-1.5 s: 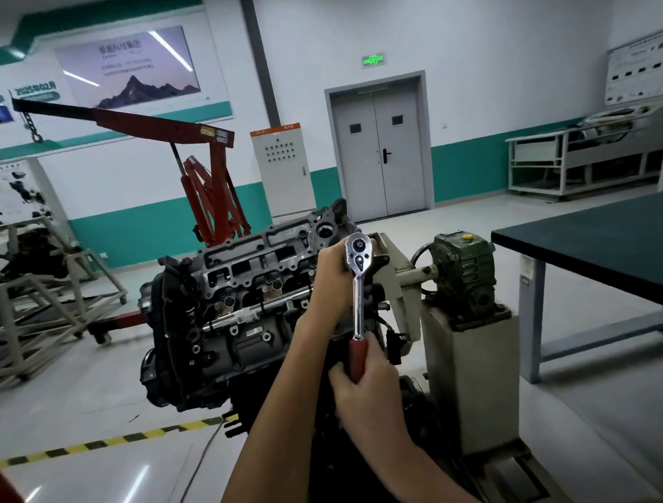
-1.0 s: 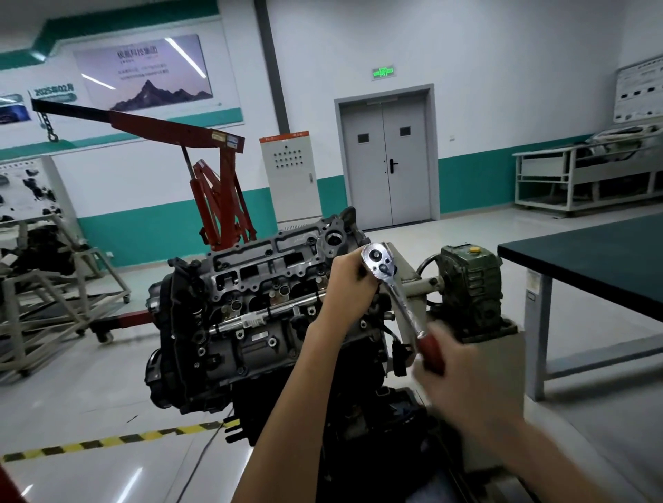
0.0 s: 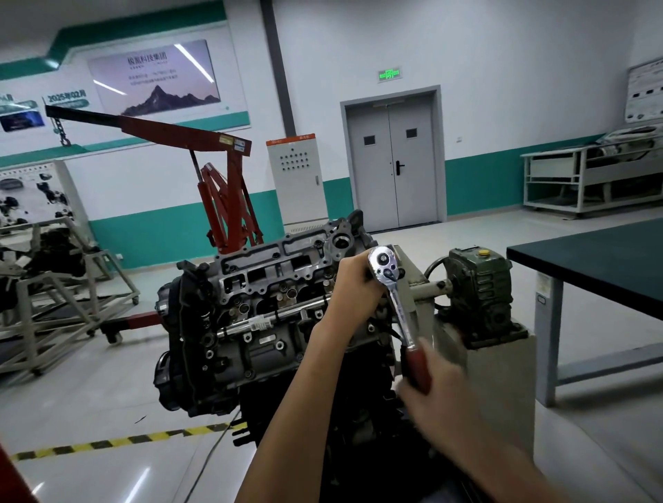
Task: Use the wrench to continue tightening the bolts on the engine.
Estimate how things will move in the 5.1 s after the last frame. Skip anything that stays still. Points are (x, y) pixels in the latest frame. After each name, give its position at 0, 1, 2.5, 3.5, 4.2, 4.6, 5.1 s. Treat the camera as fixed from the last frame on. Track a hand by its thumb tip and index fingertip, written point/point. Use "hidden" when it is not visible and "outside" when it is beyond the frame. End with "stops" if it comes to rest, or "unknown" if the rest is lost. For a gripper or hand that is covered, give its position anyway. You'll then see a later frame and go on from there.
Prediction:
chrome ratchet wrench with red handle: (402, 316) (419, 304) (386, 320) (428, 303) (435, 297) (387, 321) (425, 306)
right hand: (394, 380)/(390, 350) (433, 356)/(430, 332) (361, 381)/(370, 378) (446, 364)/(431, 332) (458, 355)/(447, 334) (362, 384)/(368, 379) (437, 361)/(434, 340)

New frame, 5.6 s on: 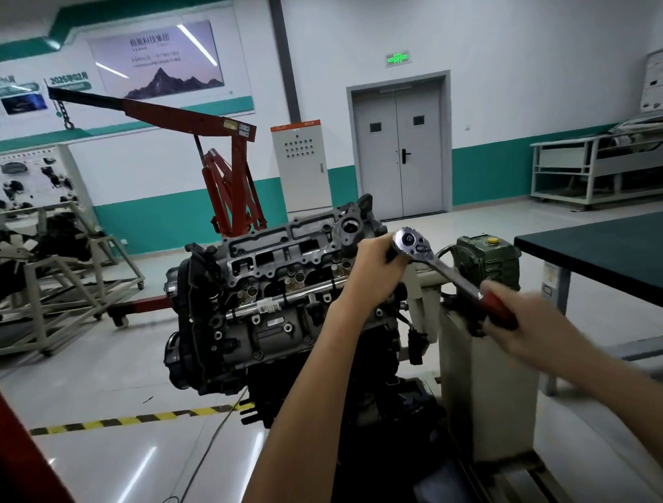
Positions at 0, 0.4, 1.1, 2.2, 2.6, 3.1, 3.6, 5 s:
chrome ratchet wrench with red handle: (454, 276) (392, 302) (394, 303) (436, 290) (435, 292) (398, 303) (412, 303) (399, 304)
left hand: (399, 251)/(403, 259) (399, 249)/(388, 262) (405, 247)/(393, 260) (393, 258)/(400, 267) (398, 257)/(404, 267) (398, 252)/(393, 264) (395, 255)/(398, 265) (396, 250)/(399, 263)
right hand: (481, 336)/(470, 308) (363, 364)/(370, 359) (363, 365)/(373, 360) (449, 346)/(449, 326) (447, 355)/(439, 321) (370, 365)/(375, 356) (398, 366)/(406, 352) (377, 365)/(384, 360)

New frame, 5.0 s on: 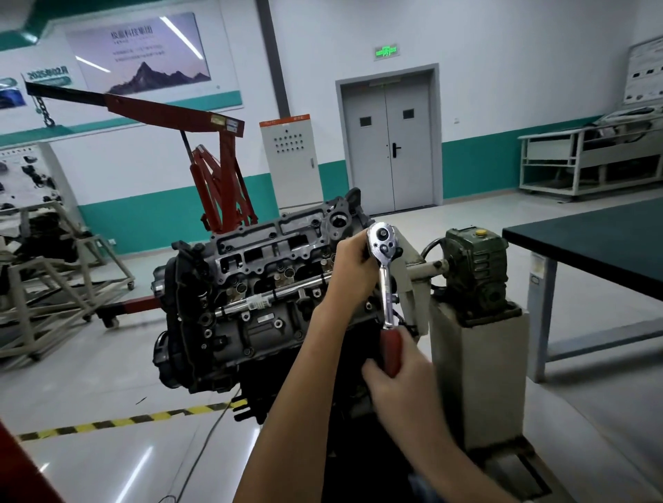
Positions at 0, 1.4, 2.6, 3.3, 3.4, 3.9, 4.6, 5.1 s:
chrome ratchet wrench with red handle: (386, 297) (383, 297) (390, 296) (387, 297) (404, 295) (384, 295) (383, 295) (414, 289)
right hand: (365, 357)/(372, 352) (361, 364)/(364, 346) (371, 361)/(377, 347) (363, 362)/(368, 355) (395, 362)/(394, 339) (361, 359)/(366, 349) (354, 359)/(362, 353) (412, 348)/(413, 326)

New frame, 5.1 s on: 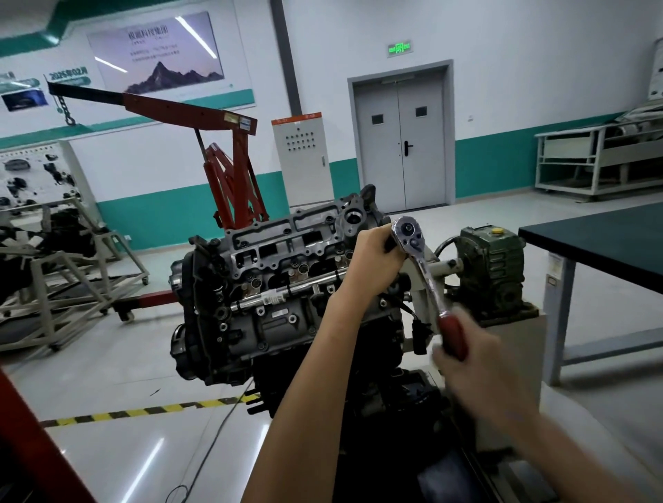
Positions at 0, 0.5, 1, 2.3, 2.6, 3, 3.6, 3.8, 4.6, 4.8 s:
chrome ratchet wrench with red handle: (431, 286) (453, 260) (430, 287) (428, 285) (436, 283) (448, 277) (434, 283) (451, 266) (423, 290) (407, 292)
right hand: (429, 345)/(430, 323) (487, 308)/(473, 282) (429, 351)/(425, 320) (430, 351)/(425, 318) (442, 342)/(444, 318) (464, 337)/(458, 309) (443, 344)/(436, 315) (481, 319)/(469, 291) (411, 351)/(417, 337) (386, 354)/(392, 343)

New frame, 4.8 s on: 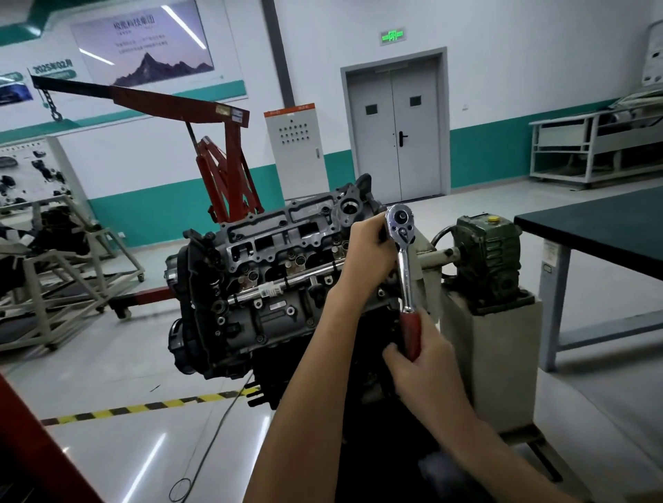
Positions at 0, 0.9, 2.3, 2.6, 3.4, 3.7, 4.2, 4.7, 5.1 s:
chrome ratchet wrench with red handle: (405, 280) (457, 250) (449, 262) (400, 288) (429, 277) (438, 272) (456, 247) (428, 273) (411, 281)
right hand: (385, 342)/(391, 331) (489, 306)/(479, 280) (447, 300)/(471, 310) (368, 334)/(387, 346) (421, 329)/(435, 336) (435, 321)/(447, 325) (478, 285)/(487, 282) (430, 325)/(438, 329) (388, 332)/(399, 341)

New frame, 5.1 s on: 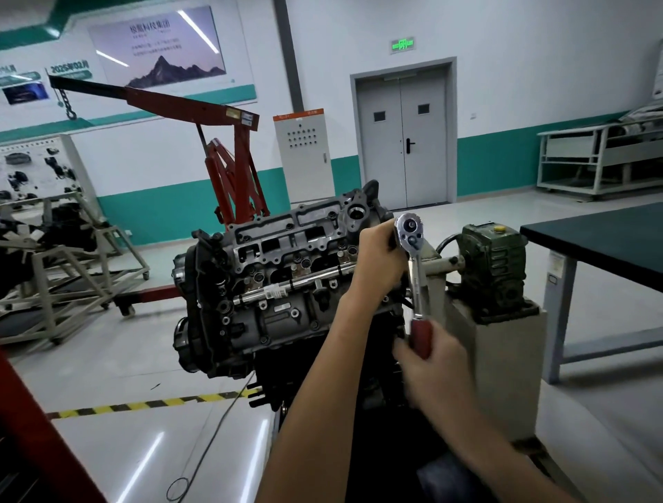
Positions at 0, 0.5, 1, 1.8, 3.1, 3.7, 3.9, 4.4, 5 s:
chrome ratchet wrench with red handle: (416, 288) (447, 267) (455, 261) (452, 266) (459, 261) (463, 258) (432, 281) (458, 258) (462, 259)
right hand: (392, 338)/(403, 348) (459, 315)/(463, 309) (477, 309)/(477, 303) (465, 317)/(469, 311) (482, 306)/(480, 297) (484, 306)/(486, 297) (427, 337)/(434, 330) (486, 302)/(481, 293) (484, 310)/(484, 299)

